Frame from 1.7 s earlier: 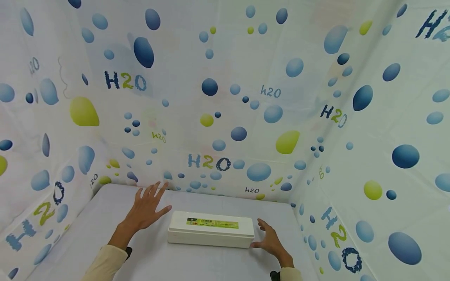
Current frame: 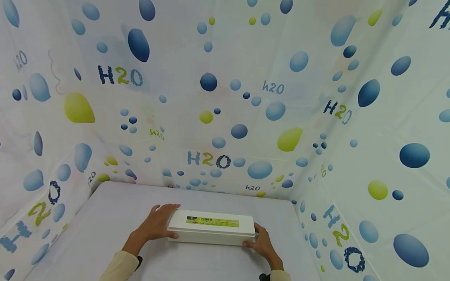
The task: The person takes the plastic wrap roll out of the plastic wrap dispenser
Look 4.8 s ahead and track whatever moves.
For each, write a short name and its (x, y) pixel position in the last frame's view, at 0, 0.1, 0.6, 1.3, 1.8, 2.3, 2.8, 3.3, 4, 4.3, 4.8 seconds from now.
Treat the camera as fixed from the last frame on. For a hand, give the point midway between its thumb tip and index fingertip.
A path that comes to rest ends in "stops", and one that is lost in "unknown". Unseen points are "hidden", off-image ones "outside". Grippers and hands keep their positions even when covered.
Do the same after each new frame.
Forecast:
white dispenser lid with yellow-green label: (212, 222) (213, 222) (212, 222) (213, 221) (213, 220) (212, 218) (209, 213) (203, 210) (196, 208) (193, 207) (189, 207)
left hand: (175, 220) (175, 221) (176, 221) (178, 216) (178, 218) (177, 217) (173, 215) (167, 215) (159, 215) (156, 216) (152, 217)

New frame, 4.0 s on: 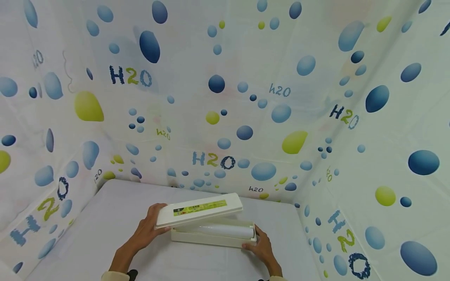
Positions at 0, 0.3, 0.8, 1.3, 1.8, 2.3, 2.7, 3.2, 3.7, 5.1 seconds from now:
white dispenser lid with yellow-green label: (200, 208) (197, 207) (193, 207) (187, 205) (180, 204) (174, 203) (170, 203) (162, 204) (152, 206) (129, 219)
left hand: (164, 214) (160, 215) (156, 216) (150, 217) (144, 217) (137, 218) (133, 219) (125, 222) (115, 225) (87, 251)

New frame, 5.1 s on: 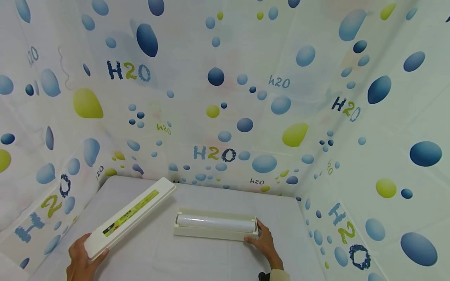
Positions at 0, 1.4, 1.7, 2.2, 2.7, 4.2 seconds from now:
white dispenser lid with yellow-green label: (131, 215) hidden (133, 228) (134, 227) (129, 228) (129, 228)

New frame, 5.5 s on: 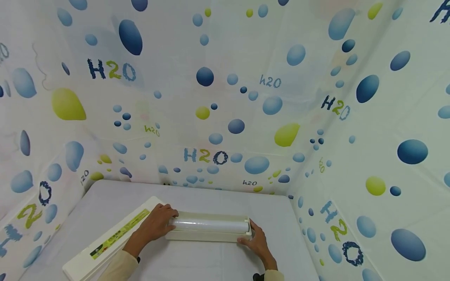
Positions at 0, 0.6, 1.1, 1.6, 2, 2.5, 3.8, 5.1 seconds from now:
plastic wrap roll: (209, 225) (209, 225) (210, 224) (210, 221) (209, 222) (209, 218) (206, 202) (207, 198)
left hand: (172, 222) (175, 223) (175, 220) (177, 216) (176, 216) (174, 212) (171, 197) (175, 193)

